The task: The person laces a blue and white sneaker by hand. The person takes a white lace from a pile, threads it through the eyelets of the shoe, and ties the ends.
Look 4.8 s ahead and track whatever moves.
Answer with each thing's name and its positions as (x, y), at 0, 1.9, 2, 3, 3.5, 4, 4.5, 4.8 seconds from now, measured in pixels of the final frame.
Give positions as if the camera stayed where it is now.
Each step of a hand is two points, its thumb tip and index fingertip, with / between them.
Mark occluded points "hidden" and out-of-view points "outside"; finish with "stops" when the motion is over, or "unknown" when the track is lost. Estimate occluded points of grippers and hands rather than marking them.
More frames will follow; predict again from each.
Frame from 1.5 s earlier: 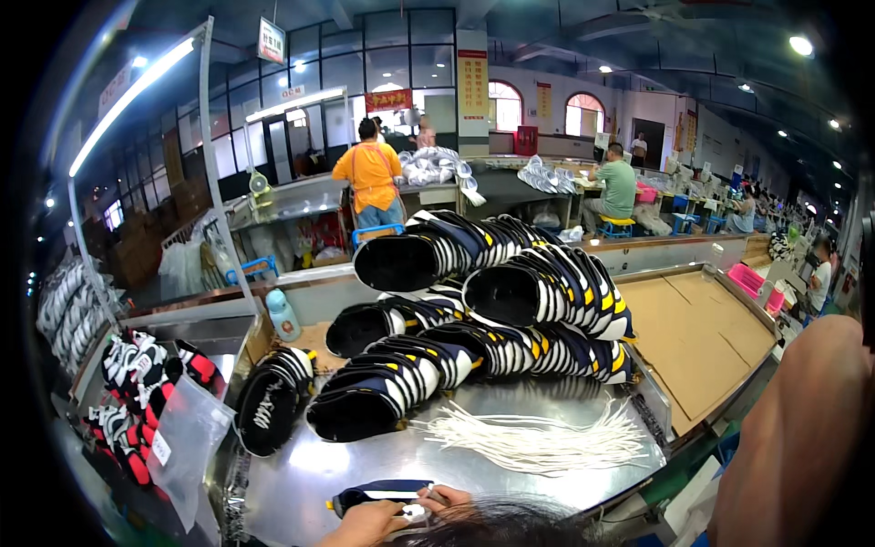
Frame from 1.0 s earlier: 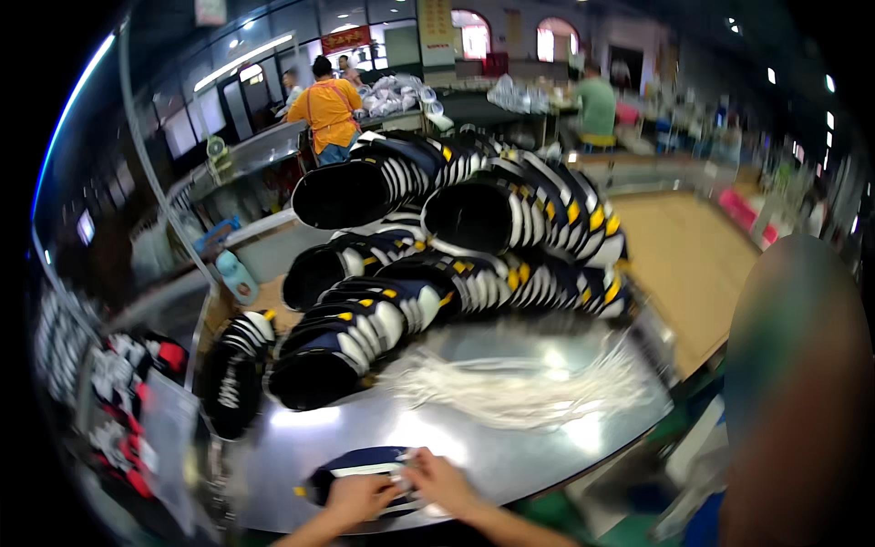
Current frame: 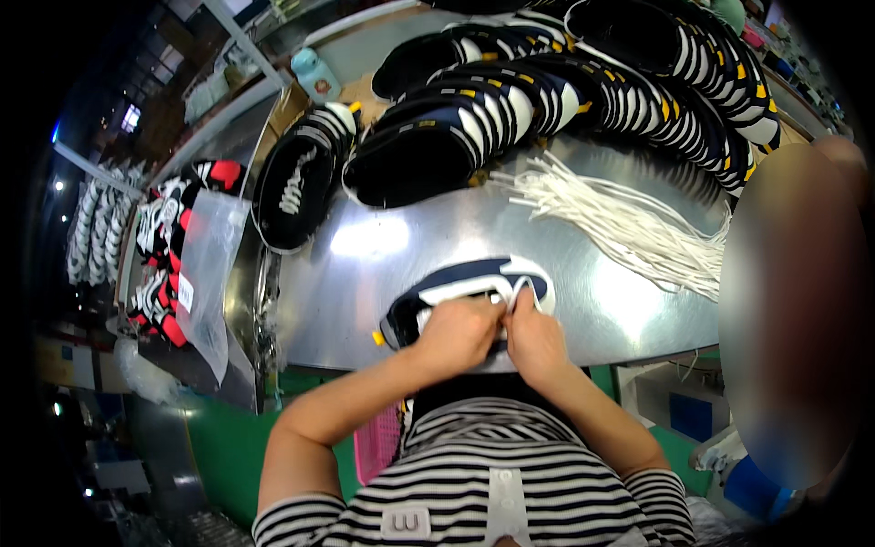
blue and white sneaker: (468, 301) (466, 241) (465, 238) (473, 236) (493, 261) (494, 261) (472, 250) (463, 251)
white shoelace: (517, 290) (495, 291) (494, 288) (491, 239) (498, 257) (499, 272) (494, 251) (487, 249)
small wooden-handled awl: hidden hidden hidden hidden hidden (544, 241) (523, 207) (516, 192)
left hand: (496, 325)/(500, 318) (478, 259)/(481, 253) (478, 259)/(481, 255) (459, 238)/(458, 237) (464, 195)/(464, 193) (480, 223)/(478, 216) (485, 231)/(474, 267) (485, 229)/(474, 251)
right hand: (504, 317)/(522, 307) (522, 243)/(539, 233) (520, 242)/(536, 233) (538, 224)/(556, 214) (572, 238)/(572, 232) (521, 242)/(517, 244) (505, 205)/(503, 207) (502, 188)/(501, 187)

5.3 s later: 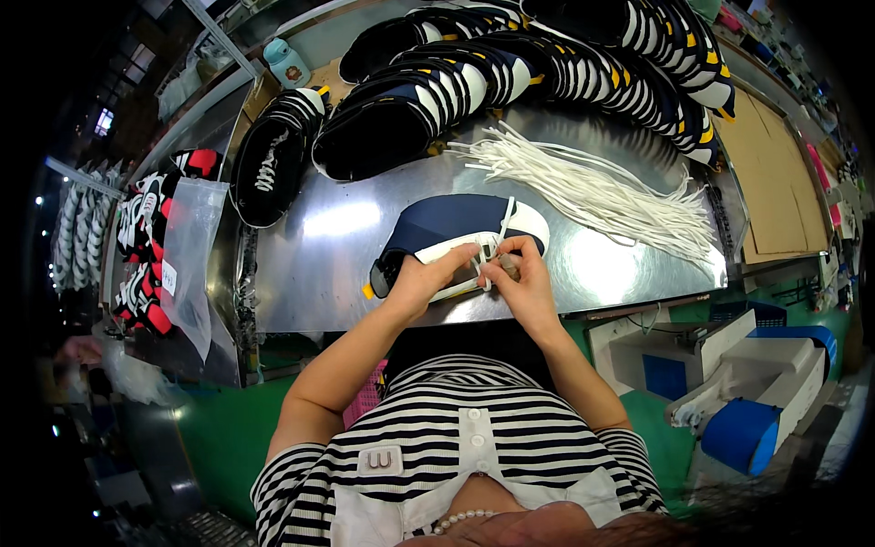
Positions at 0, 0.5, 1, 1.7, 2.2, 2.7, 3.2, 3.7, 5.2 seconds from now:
blue and white sneaker: (459, 243) (456, 242) (464, 247) (449, 265) (446, 264) (443, 250) (453, 249) (456, 254) (471, 275)
white shoelace: (489, 253) (486, 251) (492, 250) (473, 271) (469, 275) (464, 255) (484, 247) (483, 246) (491, 288)
small wooden-handled awl: (509, 264) hidden hidden hidden hidden hidden hidden hidden (514, 241)
left hand: (468, 251)/(465, 258) (468, 250)/(466, 240) (477, 260)/(473, 238) (464, 267)/(463, 253) (467, 265)/(467, 258) (422, 286)/(422, 276) (464, 272)/(447, 255) (468, 290)/(464, 277) (464, 316)/(462, 304)
right hand: (483, 266)/(499, 253) (494, 263)/(506, 255) (497, 257)/(507, 251) (479, 243)/(481, 228) (477, 238)/(485, 230) (491, 207)/(497, 201) (486, 290)/(494, 274) (475, 281)/(485, 274) (481, 259)/(475, 248)

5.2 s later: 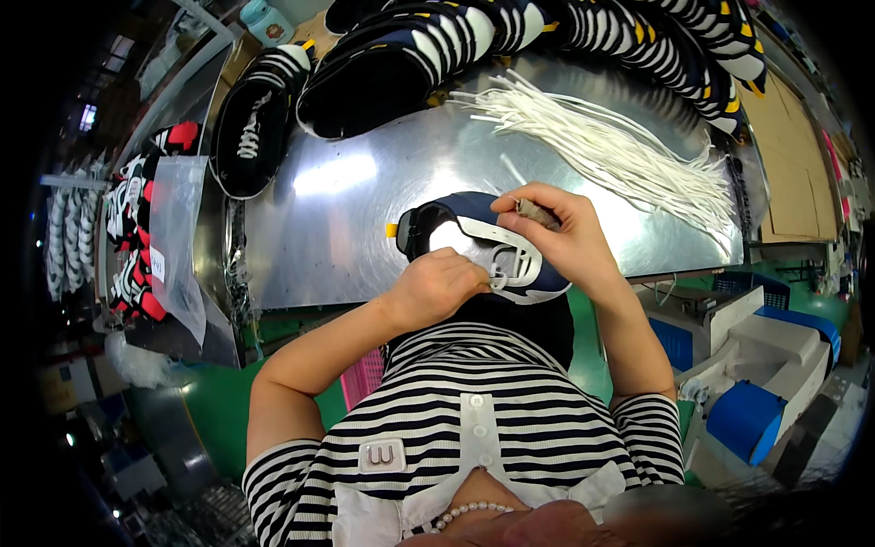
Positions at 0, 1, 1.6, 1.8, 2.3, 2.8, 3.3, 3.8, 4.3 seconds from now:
blue and white sneaker: (484, 248) (463, 199) stops
white shoelace: (507, 263) (490, 187) stops
small wooden-handled awl: (536, 213) hidden (639, 266) stops
left hand: (477, 293)/(475, 281) (314, 317)/(294, 299) (380, 395)/(381, 389) (388, 386)/(391, 378) (402, 361)/(403, 359) (387, 351)/(395, 346) (410, 348)/(422, 339) (430, 345)/(440, 340) (436, 322)/(442, 322)
right hand: (498, 234)/(490, 221) (618, 179)/(619, 173) (614, 363)/(606, 339) (623, 404)/(637, 381) (603, 402)/(608, 372) (539, 361)/(542, 331) (484, 352)/(482, 323) (476, 368)/(466, 340) (461, 353)/(450, 331)

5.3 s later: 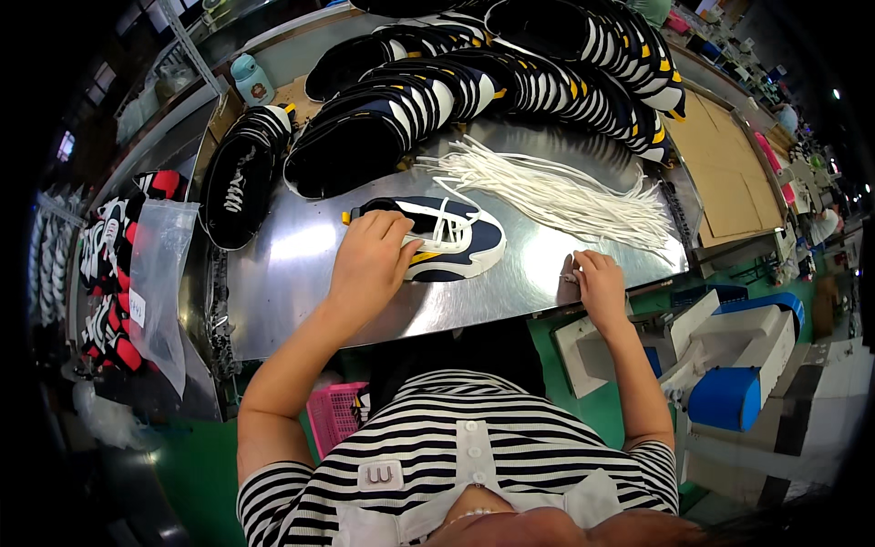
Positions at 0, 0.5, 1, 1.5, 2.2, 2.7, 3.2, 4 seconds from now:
blue and white sneaker: (431, 239) (427, 243) (424, 246) (431, 244) (436, 253) (436, 252) (445, 256) (431, 255)
white shoelace: (447, 226) (447, 226) (451, 238) (454, 247) (460, 252) stops
small wooden-handled awl: (573, 278) (565, 275) (473, 223) (477, 233) (472, 261) hidden hidden hidden
left hand: (414, 245)/(410, 227) (421, 226)/(414, 252) (434, 236)/(437, 252) (437, 247)/(443, 262) (444, 266)/(449, 264) (448, 266)/(451, 274) (443, 271)/(443, 283) (435, 258)/(439, 258)
right hand: (578, 272)/(577, 255) (567, 281)/(566, 266) (452, 229)/(453, 225) (451, 239)/(455, 231) (456, 269)/(467, 241) (474, 268)/(472, 257) (455, 273)/(460, 251) (472, 230)/(472, 217)

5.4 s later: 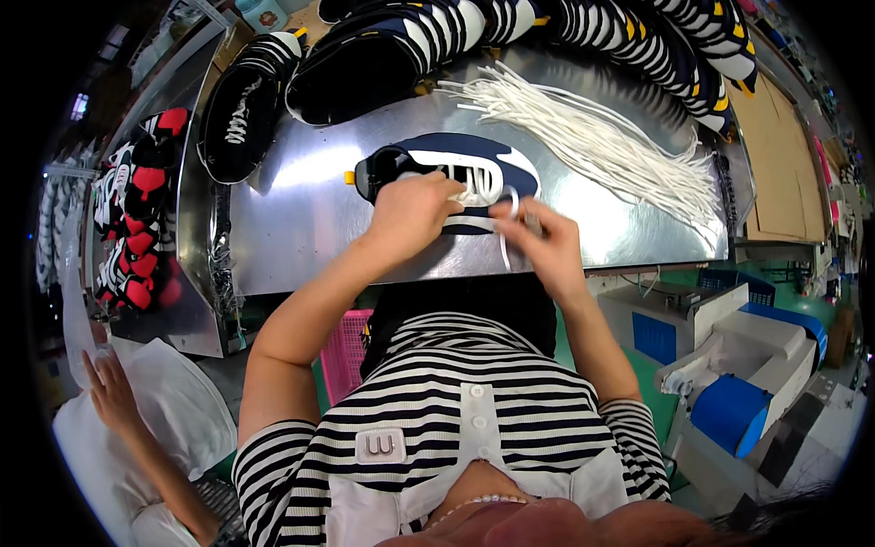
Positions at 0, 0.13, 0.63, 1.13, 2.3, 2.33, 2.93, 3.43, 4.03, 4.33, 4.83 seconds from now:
blue and white sneaker: (448, 182) (447, 183) (442, 181) (448, 181) (437, 202) (438, 201) (445, 214) (445, 213) (447, 212) (446, 212) (439, 212)
white shoelace: (484, 189) (475, 189) (484, 181) (481, 186) (459, 236) (460, 235) (480, 220) (475, 220) (480, 227) (478, 227) (461, 233)
small wooden-handled awl: hidden (514, 189) (509, 187) hidden (483, 208) (486, 207) (509, 193) (510, 188) (509, 217) (507, 216) (504, 209)
left hand: (459, 206)/(459, 187) (454, 207)/(453, 192) (466, 208)/(452, 196) (466, 212)/(451, 196) (451, 241)/(450, 233) (452, 241)/(451, 232) (463, 221)/(436, 167) (454, 193)/(448, 174) (464, 214)/(451, 179) (463, 215)/(449, 178) (442, 217)/(439, 177)
right hand: (493, 229)/(491, 216) (484, 188)/(484, 178) (486, 186)/(499, 172) (492, 228)/(499, 231) (466, 220)/(464, 209) (466, 216)/(463, 205) (482, 203)/(480, 196) (487, 193)/(486, 192) (494, 220)/(502, 207) (490, 218)/(497, 215) (473, 212)/(481, 206)

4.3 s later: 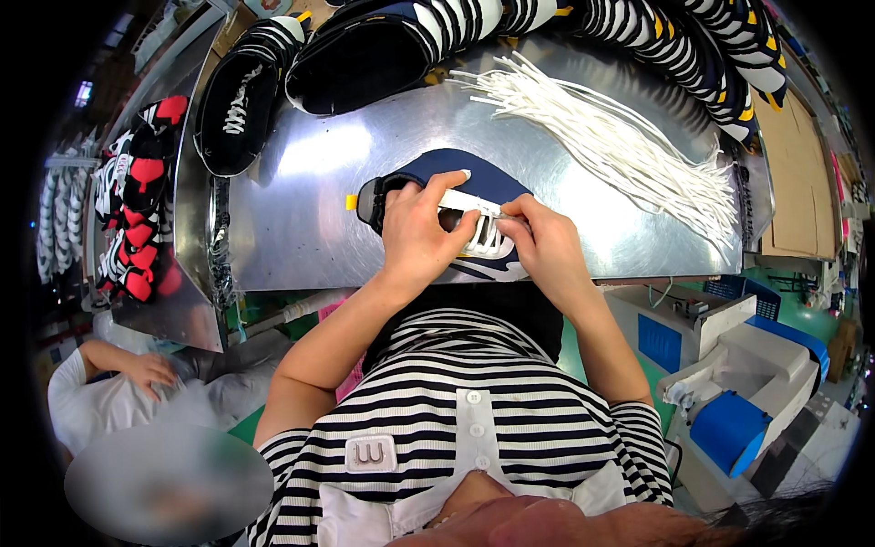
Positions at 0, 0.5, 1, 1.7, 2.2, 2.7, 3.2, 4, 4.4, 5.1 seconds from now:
blue and white sneaker: (455, 213) (448, 213) (455, 208) (464, 214) (482, 193) (486, 199) (482, 199) (486, 201) (481, 215) (486, 209)
white shoelace: (488, 230) (470, 236) (478, 223) (467, 225) (497, 201) (506, 207) (502, 204) (500, 201) (510, 216) (513, 202)
small wooden-handled awl: (520, 222) (516, 213) (513, 205) (484, 222) (497, 247) (523, 244) (522, 231) (547, 213) (558, 204) hidden
left hand: (473, 218)/(459, 177) (450, 218)/(448, 175) (465, 209)/(445, 164) (464, 219)/(464, 174) (479, 179)/(472, 146) (469, 231)/(474, 208) (484, 226)/(472, 207) (493, 249)/(499, 230) (489, 250)/(482, 232) (456, 267)/(456, 238)
right hand: (501, 222)/(509, 219) (484, 216)/(493, 210) (501, 205)/(502, 196) (485, 223)/(475, 210) (474, 244)/(474, 234) (493, 237)/(495, 239) (503, 231)/(510, 220) (495, 230)/(507, 229) (540, 204)/(547, 196) (537, 195)/(541, 190)

